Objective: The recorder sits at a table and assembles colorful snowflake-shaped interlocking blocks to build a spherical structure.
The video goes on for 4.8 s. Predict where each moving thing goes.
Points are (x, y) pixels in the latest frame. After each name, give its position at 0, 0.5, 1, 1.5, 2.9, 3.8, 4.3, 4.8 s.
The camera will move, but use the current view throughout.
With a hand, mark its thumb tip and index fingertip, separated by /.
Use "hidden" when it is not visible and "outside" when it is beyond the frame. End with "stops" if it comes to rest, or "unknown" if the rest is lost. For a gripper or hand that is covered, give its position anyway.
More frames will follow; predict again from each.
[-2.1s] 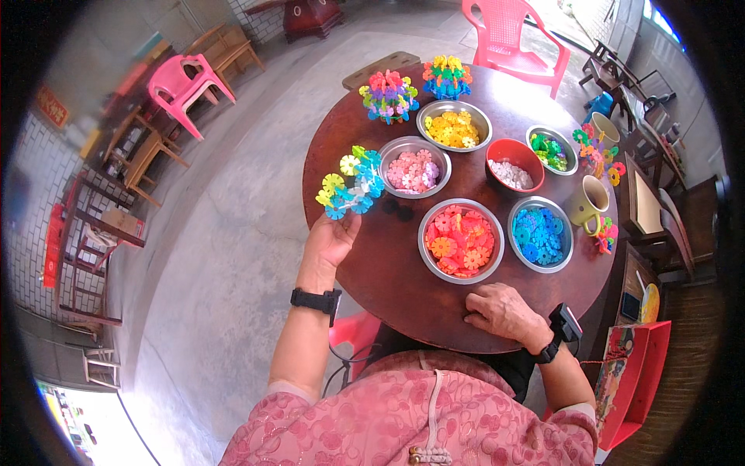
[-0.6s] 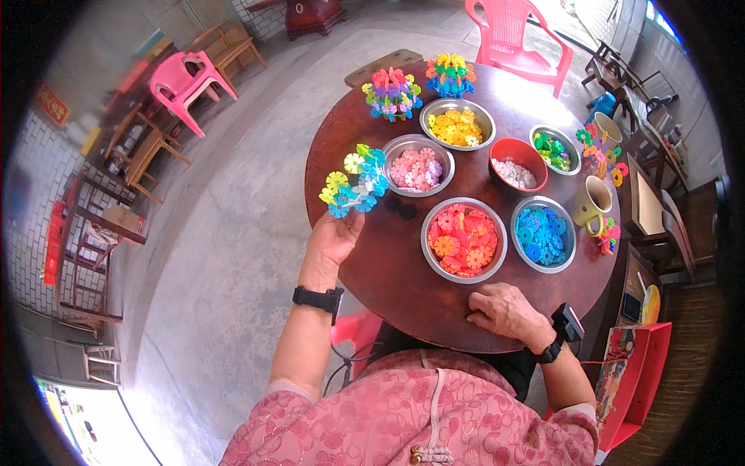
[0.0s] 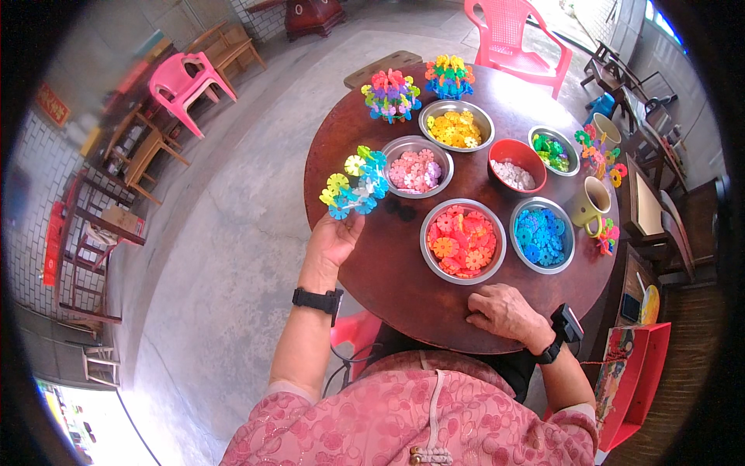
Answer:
blue, white and lime snowflake block structure: (355, 183) (359, 185) (384, 198) (396, 208) (387, 217) (410, 255) stops
metal bowl of red and orange pieces: (462, 241) (462, 241) (462, 241) (461, 239) (475, 221) stops
left hand: (337, 199)/(344, 196) (339, 200)/(345, 195) (367, 211)/(361, 191) (377, 215)/(372, 202) (355, 202)/(354, 197) (399, 216)/(402, 203) (382, 231)/(388, 219) (385, 230)/(390, 220)

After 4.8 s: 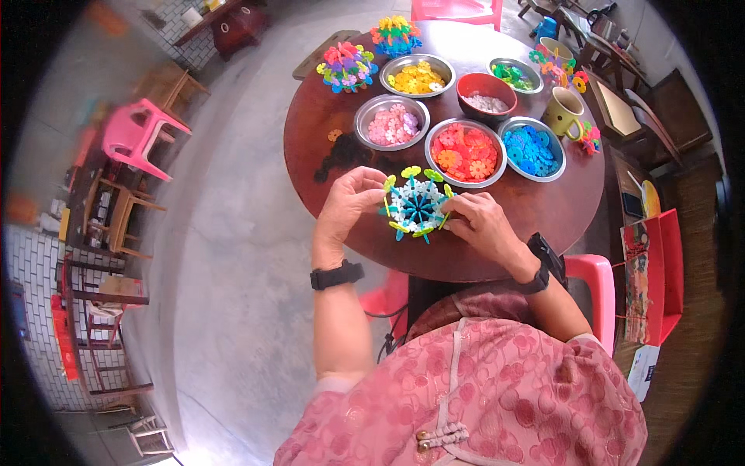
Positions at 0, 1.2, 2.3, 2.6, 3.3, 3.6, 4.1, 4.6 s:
blue, white and lime snowflake block structure: (418, 204) (418, 206) (419, 207) (416, 207) (409, 209) (422, 207) (411, 209) (404, 216)
metal bowl of blue pieces: (532, 149) (532, 149) (530, 146) (529, 146) (556, 161) (565, 163) stops
left hand: (383, 187)/(384, 176) (388, 181)/(393, 171) (389, 180)/(392, 171) (389, 181)/(392, 171) (382, 182)/(386, 173) (390, 174)/(396, 172) (366, 163)/(375, 162) (415, 251)/(401, 170)
right hand: (447, 222)/(447, 208) (442, 230)/(447, 218) (536, 179)/(538, 165) (537, 177)/(540, 165) (567, 184)/(575, 177) (573, 175)/(577, 161) (505, 244)/(502, 230) (504, 250)/(499, 242)

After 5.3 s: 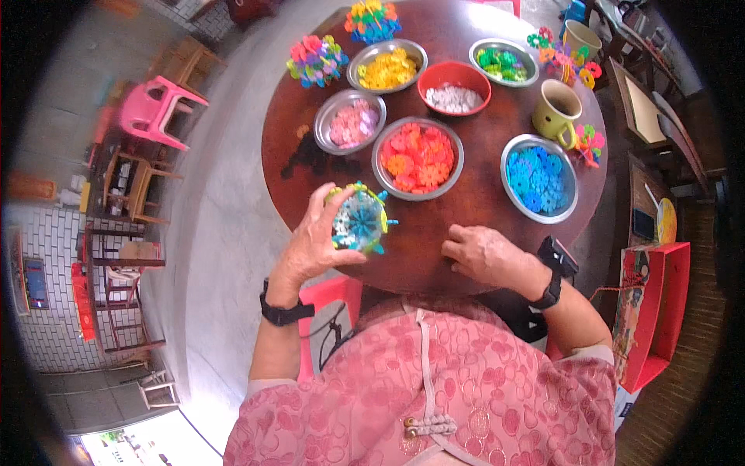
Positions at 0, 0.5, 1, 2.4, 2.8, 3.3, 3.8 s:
left hand: (362, 259)/(352, 188) (364, 257)/(353, 189) (362, 254)/(351, 185) (336, 155)/(341, 135) (313, 179)/(316, 163) (367, 255)/(360, 242) (375, 251)/(367, 241)

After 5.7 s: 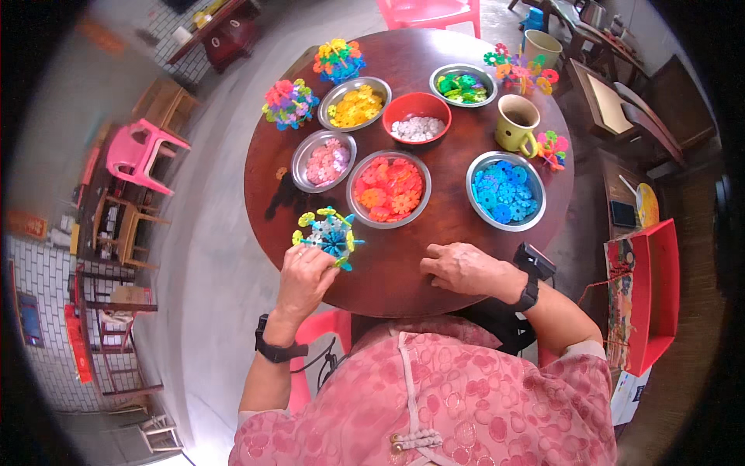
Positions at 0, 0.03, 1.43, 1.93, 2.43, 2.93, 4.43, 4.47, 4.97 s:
blue, white and lime snowflake block structure: (327, 238) (328, 236) (348, 226) (351, 230) (351, 231) (349, 238) (355, 231) (354, 233) (351, 239)
red bowl of white pieces: (417, 120) (417, 120) (417, 120) (417, 120) (417, 120) (417, 120) (416, 85) (414, 81) (413, 52)
left hand: (340, 265)/(335, 261) (339, 265)/(333, 261) (307, 213)/(300, 200) (322, 217)/(316, 204) (310, 213)/(317, 206) (309, 217)/(317, 211) (321, 218)/(321, 215) (320, 218)/(321, 216) (299, 216)/(315, 221)
right hand: (435, 281)/(431, 268) (435, 282)/(431, 268) (485, 146)/(478, 127) (486, 106)/(477, 94) (472, 85)/(464, 79) (469, 87)/(472, 88) (445, 111)/(448, 99) (442, 102)/(446, 91) (422, 63)/(431, 55)

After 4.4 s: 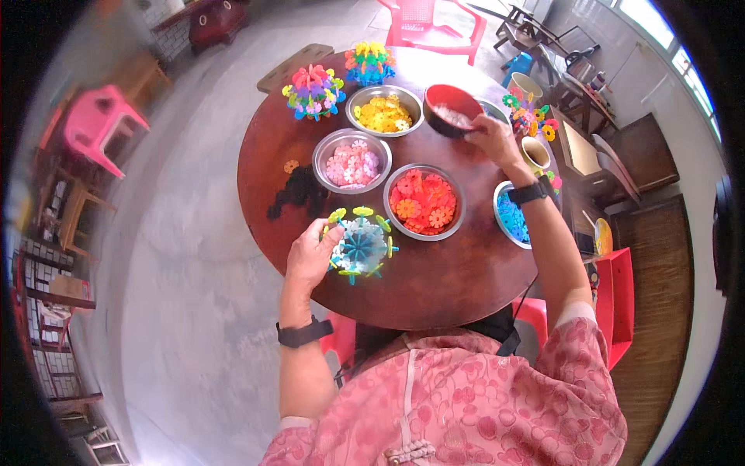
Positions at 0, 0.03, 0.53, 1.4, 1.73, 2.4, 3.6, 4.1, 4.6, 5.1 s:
red bowl of white pieces: (453, 111) (452, 106) (437, 77) (431, 89) stops
metal bowl of yellow pieces: (384, 111) (384, 111) (384, 111) (384, 111) (385, 115) (402, 122) stops
left hand: (341, 226)/(332, 222) (341, 225)/(332, 224) (326, 219)/(329, 228) (344, 221)/(337, 219) (330, 218)/(330, 220) (332, 211)/(331, 208) (333, 208)/(340, 209) (325, 208)/(333, 212) (315, 206)/(301, 193) (360, 274)/(356, 249)
right hand: (467, 139)/(470, 129) (466, 131)/(470, 121) (441, 89)/(448, 83) (413, 124)/(414, 121) (401, 140)/(403, 130) (442, 165)/(434, 159) (663, 316)/(668, 328) unknown

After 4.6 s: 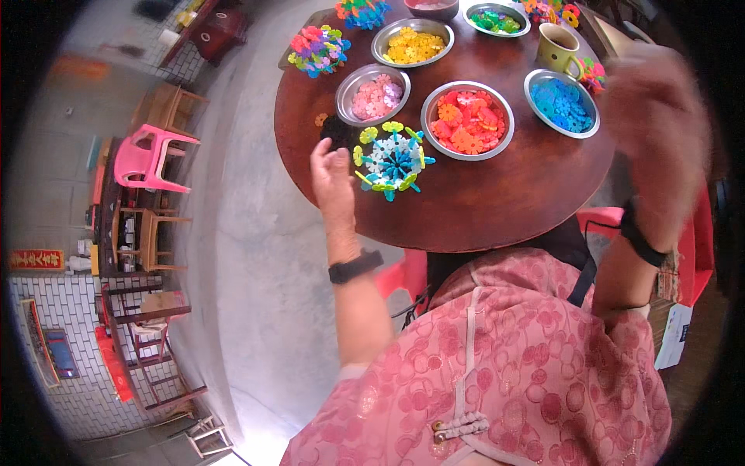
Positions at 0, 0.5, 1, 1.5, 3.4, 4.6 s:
left hand: (340, 146)/(330, 140) (400, 199)/(387, 174) (401, 180)/(390, 173) (400, 178)/(388, 171) (394, 181)/(383, 173) (422, 182)/(412, 178)

